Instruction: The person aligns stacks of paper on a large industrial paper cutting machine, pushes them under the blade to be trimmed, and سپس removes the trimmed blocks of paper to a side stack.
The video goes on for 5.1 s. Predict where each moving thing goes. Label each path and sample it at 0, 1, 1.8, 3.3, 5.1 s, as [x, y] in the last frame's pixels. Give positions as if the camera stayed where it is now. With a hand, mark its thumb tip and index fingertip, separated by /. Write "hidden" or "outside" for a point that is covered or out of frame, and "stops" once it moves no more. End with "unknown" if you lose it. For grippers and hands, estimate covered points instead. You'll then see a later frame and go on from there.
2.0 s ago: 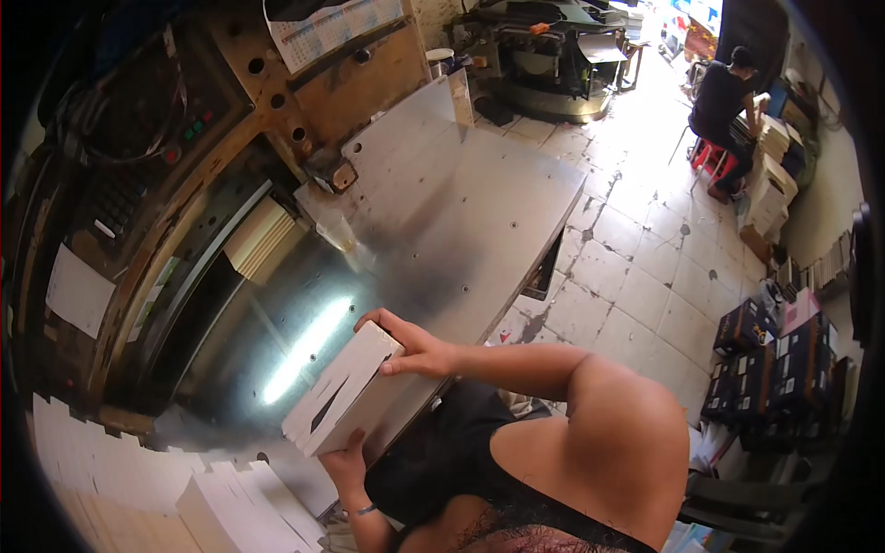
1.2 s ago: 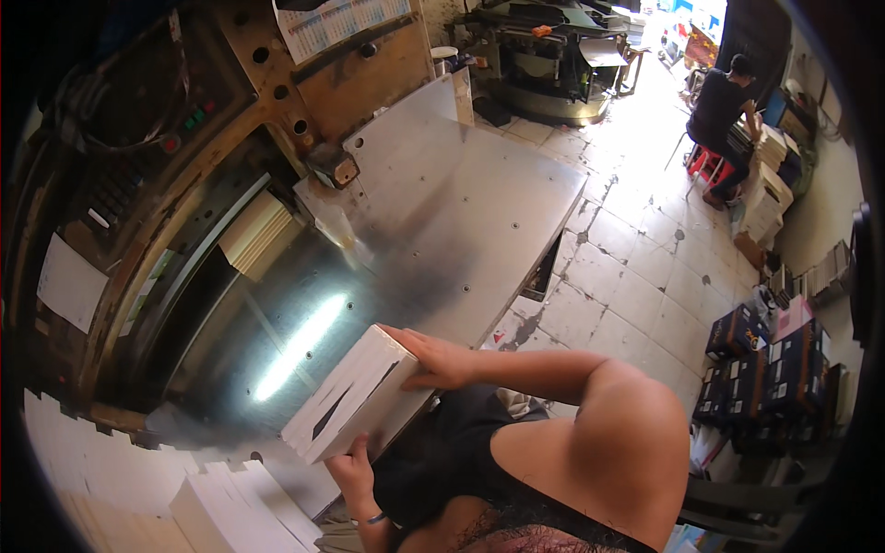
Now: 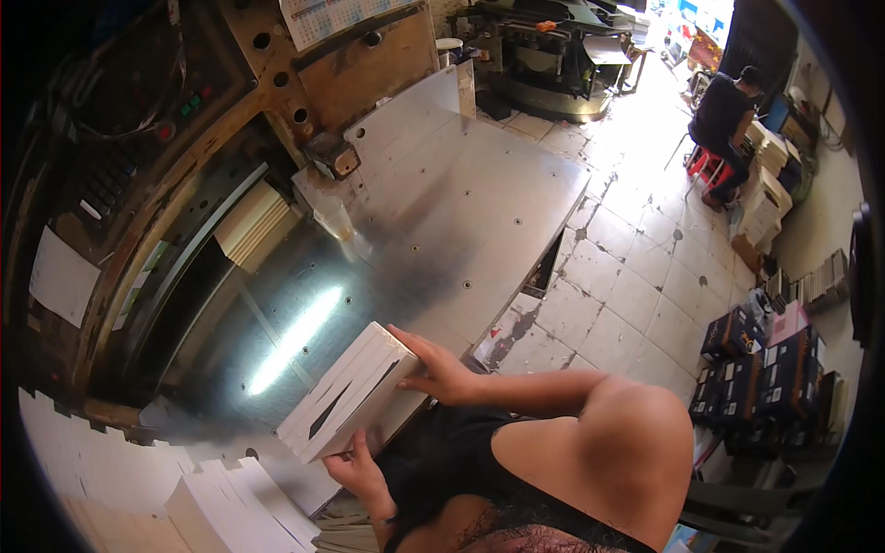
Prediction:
left hand: [356, 430]/[331, 425] [352, 435]/[328, 428] [352, 436]/[329, 429] [350, 436]/[318, 438] [346, 437]/[304, 435]

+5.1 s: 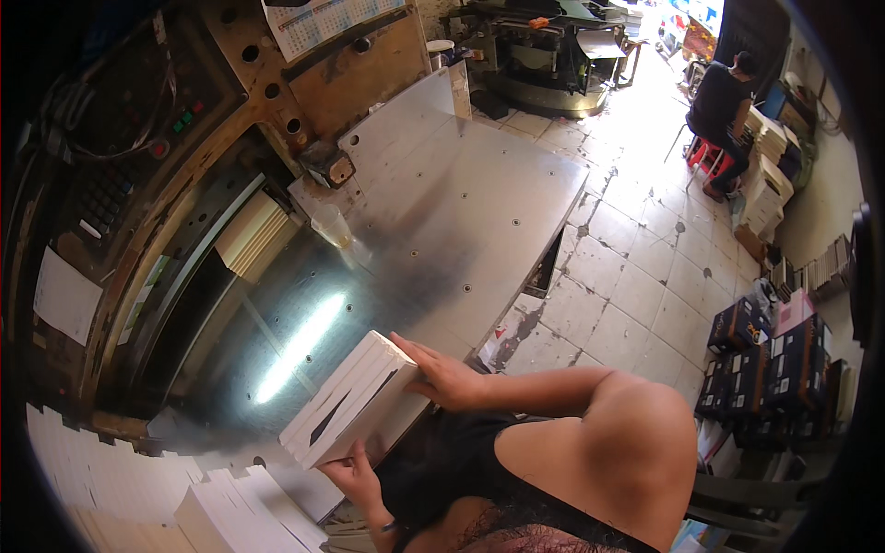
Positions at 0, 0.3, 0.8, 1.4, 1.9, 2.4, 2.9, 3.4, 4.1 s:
left hand: [352, 443]/[310, 442] [354, 442]/[319, 434] [352, 441]/[318, 434] [353, 443]/[318, 436] [345, 436]/[325, 427] [352, 433]/[311, 432] [345, 436]/[307, 435] [342, 437]/[307, 435] [352, 395]/[306, 370]

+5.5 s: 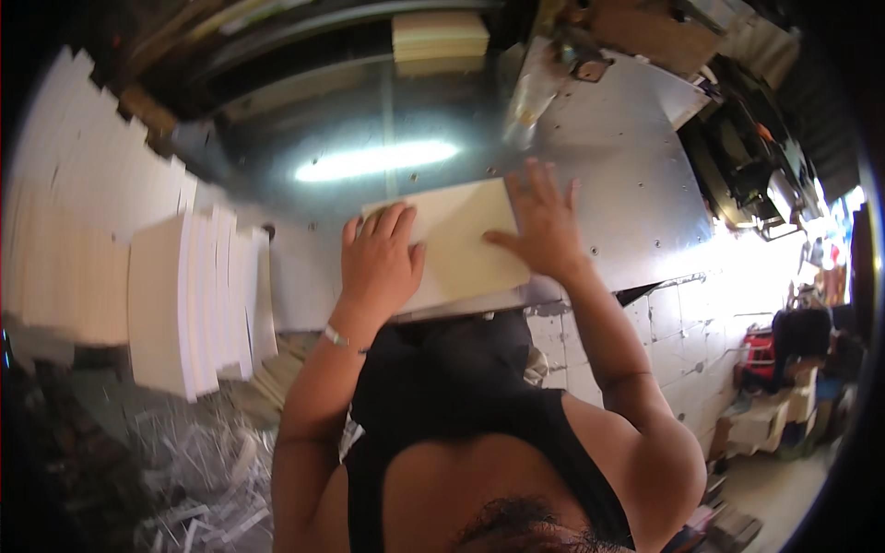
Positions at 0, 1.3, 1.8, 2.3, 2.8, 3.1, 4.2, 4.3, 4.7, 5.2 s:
stack of cream paper booklets: [445, 245] [374, 153] [334, 82] [351, 44] [337, 46] [343, 50] [335, 49] [339, 46] [337, 46] [331, 62]
left hand: [416, 246]/[411, 211] [401, 193]/[381, 156] [341, 96]/[341, 82] [359, 56]/[361, 53] [352, 57]/[351, 49] [330, 68]/[298, 43] [331, 72]/[299, 59] [339, 70]/[296, 55] [339, 71]/[293, 54] [315, 60]/[307, 58]
right hand: [487, 236]/[517, 169] [423, 188]/[405, 158] [364, 99]/[358, 78] [374, 58]/[365, 40] [369, 53]/[366, 34] [372, 50]/[365, 34] [373, 52]/[364, 32] [377, 50]/[368, 30] [377, 52]/[369, 31] [352, 62]/[350, 49]

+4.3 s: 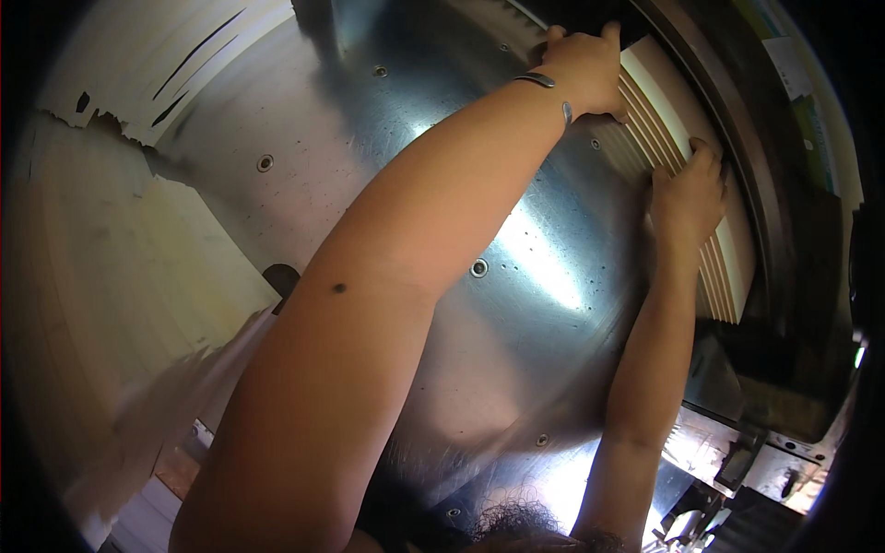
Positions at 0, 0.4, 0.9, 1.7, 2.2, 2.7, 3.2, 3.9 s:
stack of cream paper booklets: [655, 104] [652, 99] [625, 101] [655, 111] stops
left hand: [618, 121]/[602, 33] [618, 124]/[601, 28] [623, 78]/[612, 57] [656, 110]/[646, 125] [662, 108]/[652, 135] [663, 103]/[655, 129] [658, 109]/[656, 129] [704, 182]/[637, 115]
right hand: [673, 168]/[697, 141] [668, 168]/[694, 141] [638, 133]/[650, 117] [645, 124]/[669, 123] [637, 115]/[662, 115] [625, 114]/[652, 110] [626, 113]/[648, 107] [658, 152]/[675, 137]

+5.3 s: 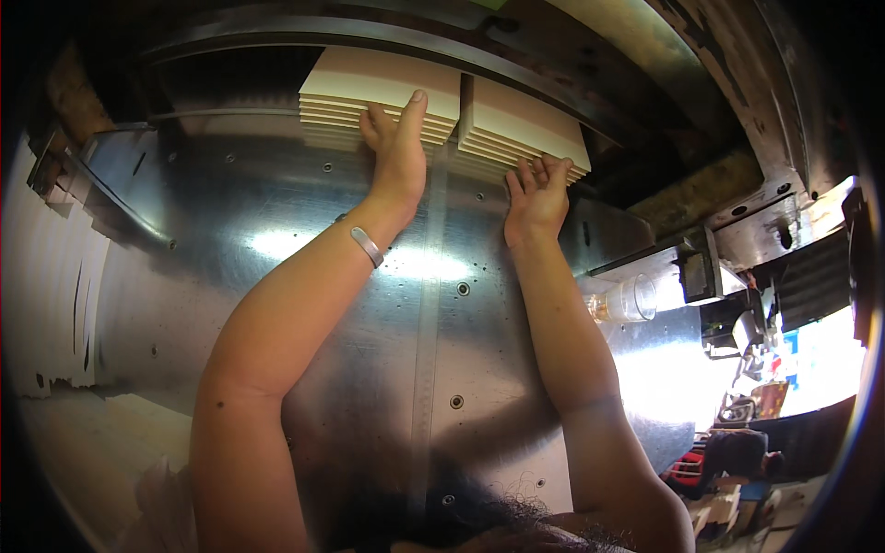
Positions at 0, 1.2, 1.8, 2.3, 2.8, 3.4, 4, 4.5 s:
left hand: [414, 92]/[372, 109] [395, 105]/[356, 109] unknown
right hand: [571, 160]/[545, 157] [526, 153]/[523, 146] [520, 145]/[525, 143] [547, 175]/[530, 172] [553, 155]/[536, 153] [541, 153]/[535, 151] unknown

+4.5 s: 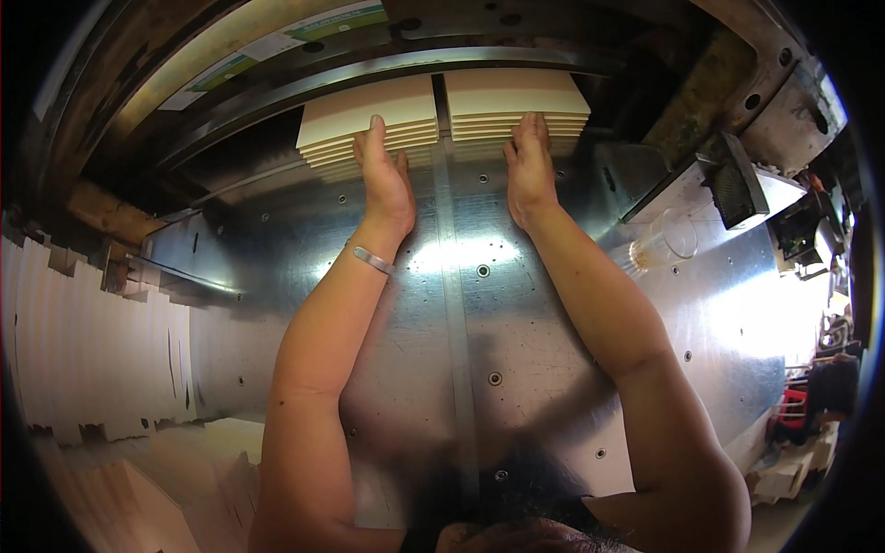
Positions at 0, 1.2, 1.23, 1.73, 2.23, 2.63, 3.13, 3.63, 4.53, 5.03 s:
stack of cream paper booklets: [366, 118] [369, 137] stops
left hand: [369, 121]/[369, 119] [369, 121]/[371, 119] [369, 121]/[368, 119] [372, 122]/[370, 122] [384, 113]/[365, 129] [386, 114]/[371, 134] [506, 219]/[448, 174] [459, 528]/[453, 519] [290, 476]/[290, 460] [287, 475]/[288, 459]
right hand: [531, 115]/[535, 111] [524, 116]/[533, 112] [524, 116]/[533, 112] [536, 116]/[536, 112] [543, 111]/[541, 108] [546, 115]/[543, 110] [527, 122]/[542, 112] [464, 155]/[522, 105] [555, 495]/[555, 456] [557, 497]/[548, 460]

